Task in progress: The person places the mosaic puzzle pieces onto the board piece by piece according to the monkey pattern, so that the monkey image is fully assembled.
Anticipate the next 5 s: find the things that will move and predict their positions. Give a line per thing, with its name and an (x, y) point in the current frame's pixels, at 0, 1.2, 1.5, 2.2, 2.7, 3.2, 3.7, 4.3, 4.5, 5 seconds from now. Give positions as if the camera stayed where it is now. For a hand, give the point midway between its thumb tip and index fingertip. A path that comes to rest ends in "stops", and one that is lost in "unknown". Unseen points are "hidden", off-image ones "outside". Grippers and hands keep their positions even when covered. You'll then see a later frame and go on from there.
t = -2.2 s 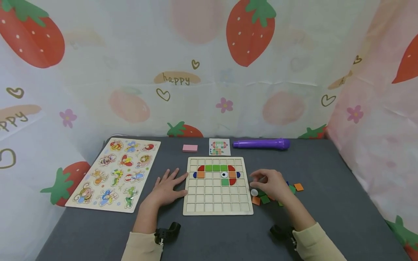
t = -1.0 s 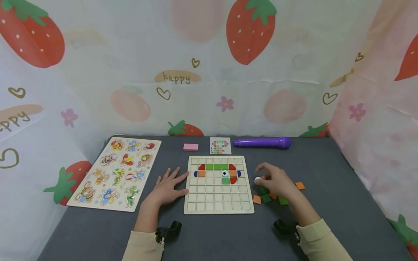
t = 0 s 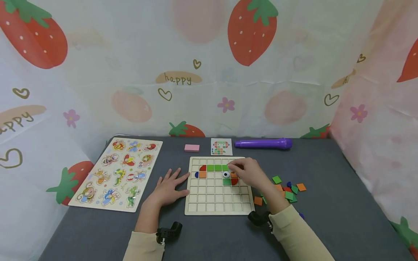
white round eye piece: (229, 166) (210, 174) stops
right hand: (225, 164) (208, 170) (208, 171) (218, 169) (235, 169) (253, 169) (267, 171) stops

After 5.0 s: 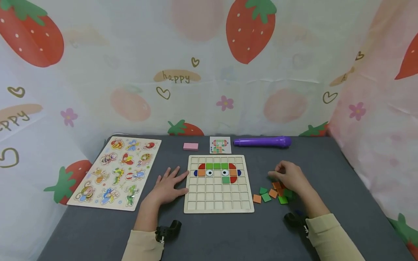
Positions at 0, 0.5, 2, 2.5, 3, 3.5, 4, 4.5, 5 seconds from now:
green square tile: (270, 175) (256, 169) (211, 177) stops
right hand: (266, 171) (251, 167) (208, 173) (207, 175) (210, 174) (226, 171) (241, 171) (253, 171) (268, 175)

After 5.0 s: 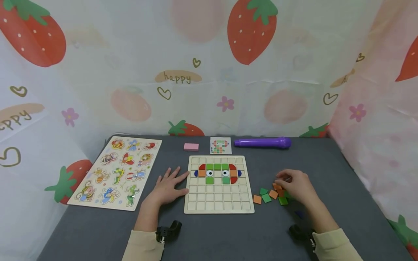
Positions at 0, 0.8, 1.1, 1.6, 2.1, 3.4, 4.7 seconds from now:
red quarter-circle tile: hidden (286, 187) (285, 186) (271, 173) (250, 173) (217, 173) (202, 180)
right hand: (268, 176) (276, 183) (276, 182) (265, 172) (245, 169) (214, 170) (201, 175)

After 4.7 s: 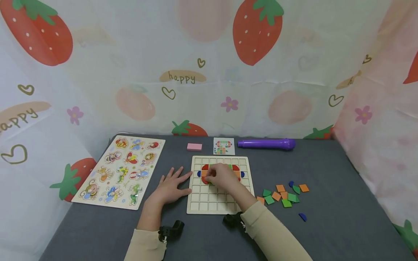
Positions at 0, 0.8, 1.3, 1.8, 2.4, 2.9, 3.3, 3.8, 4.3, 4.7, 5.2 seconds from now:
orange square tile: (304, 188) (304, 188) (304, 188) (304, 188) (304, 188) (304, 188) (304, 188) (304, 188) (301, 180) (280, 174) (257, 169)
right hand: (204, 175) (211, 173) (223, 173) (239, 175) (261, 174) (277, 175) (289, 178) (293, 183) (290, 178) (273, 171) (251, 167)

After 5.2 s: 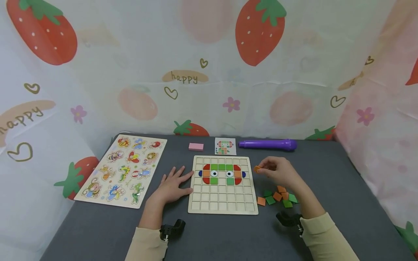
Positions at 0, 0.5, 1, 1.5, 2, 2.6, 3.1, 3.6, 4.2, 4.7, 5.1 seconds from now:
orange square tile: (258, 169) (231, 174) (217, 182) (213, 188) stops
orange square tile: (281, 188) (281, 188) (281, 188) (281, 188) (281, 188) (281, 188) (281, 188) (281, 188) (282, 188) (277, 185) (256, 184)
right hand: (252, 167) (228, 170) (215, 178) (211, 184) (217, 181) (240, 177) (268, 177) (274, 182) (274, 184) (270, 181) (252, 180)

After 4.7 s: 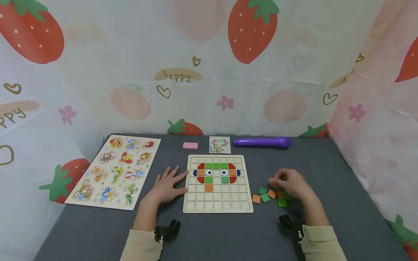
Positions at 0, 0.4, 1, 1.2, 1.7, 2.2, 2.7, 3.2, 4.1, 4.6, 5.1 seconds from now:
orange square tile: (272, 183) (251, 182) (222, 186) (218, 187) stops
orange square tile: (256, 199) (256, 199) (256, 199) (256, 199) (256, 199) (256, 199) (256, 199) (256, 195) (221, 189) (218, 195) (217, 196)
right hand: (265, 179) (246, 178) (220, 180) (216, 180) (214, 182) (234, 175) (248, 187) (251, 191) (219, 183) (214, 188) (218, 187)

